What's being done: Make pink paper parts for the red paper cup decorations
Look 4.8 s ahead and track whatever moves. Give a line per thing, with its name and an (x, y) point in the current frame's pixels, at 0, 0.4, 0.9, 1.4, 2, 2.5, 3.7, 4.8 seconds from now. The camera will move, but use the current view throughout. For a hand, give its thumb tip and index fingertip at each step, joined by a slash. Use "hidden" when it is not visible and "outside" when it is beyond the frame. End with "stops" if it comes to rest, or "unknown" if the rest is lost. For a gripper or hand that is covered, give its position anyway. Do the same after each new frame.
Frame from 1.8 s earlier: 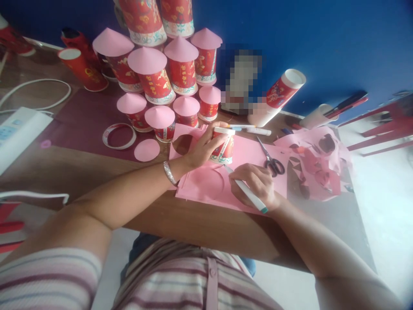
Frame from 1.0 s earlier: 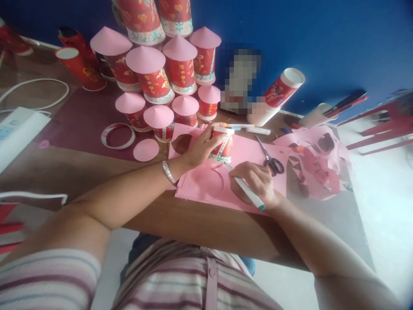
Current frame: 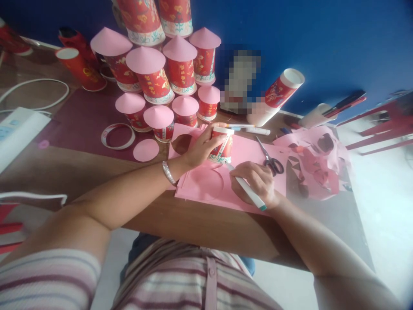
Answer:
white marker with green end: (248, 189) (247, 189) (247, 190) (247, 190) (248, 186) stops
right hand: (234, 174)/(229, 177) (234, 174)/(229, 178) (234, 173)/(229, 179) (234, 174)/(230, 179) (233, 171)/(228, 173) (230, 175)/(226, 165) (232, 173)/(227, 172) (233, 169)/(227, 171)

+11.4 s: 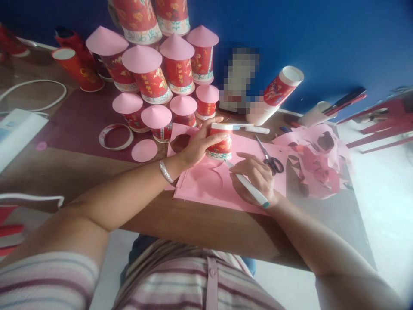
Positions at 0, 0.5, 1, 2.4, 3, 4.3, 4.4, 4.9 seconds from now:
left hand: (225, 134)/(224, 124) (234, 142)/(225, 128) stops
right hand: (231, 171)/(228, 176) (227, 176)/(222, 178) (229, 171)/(223, 173) stops

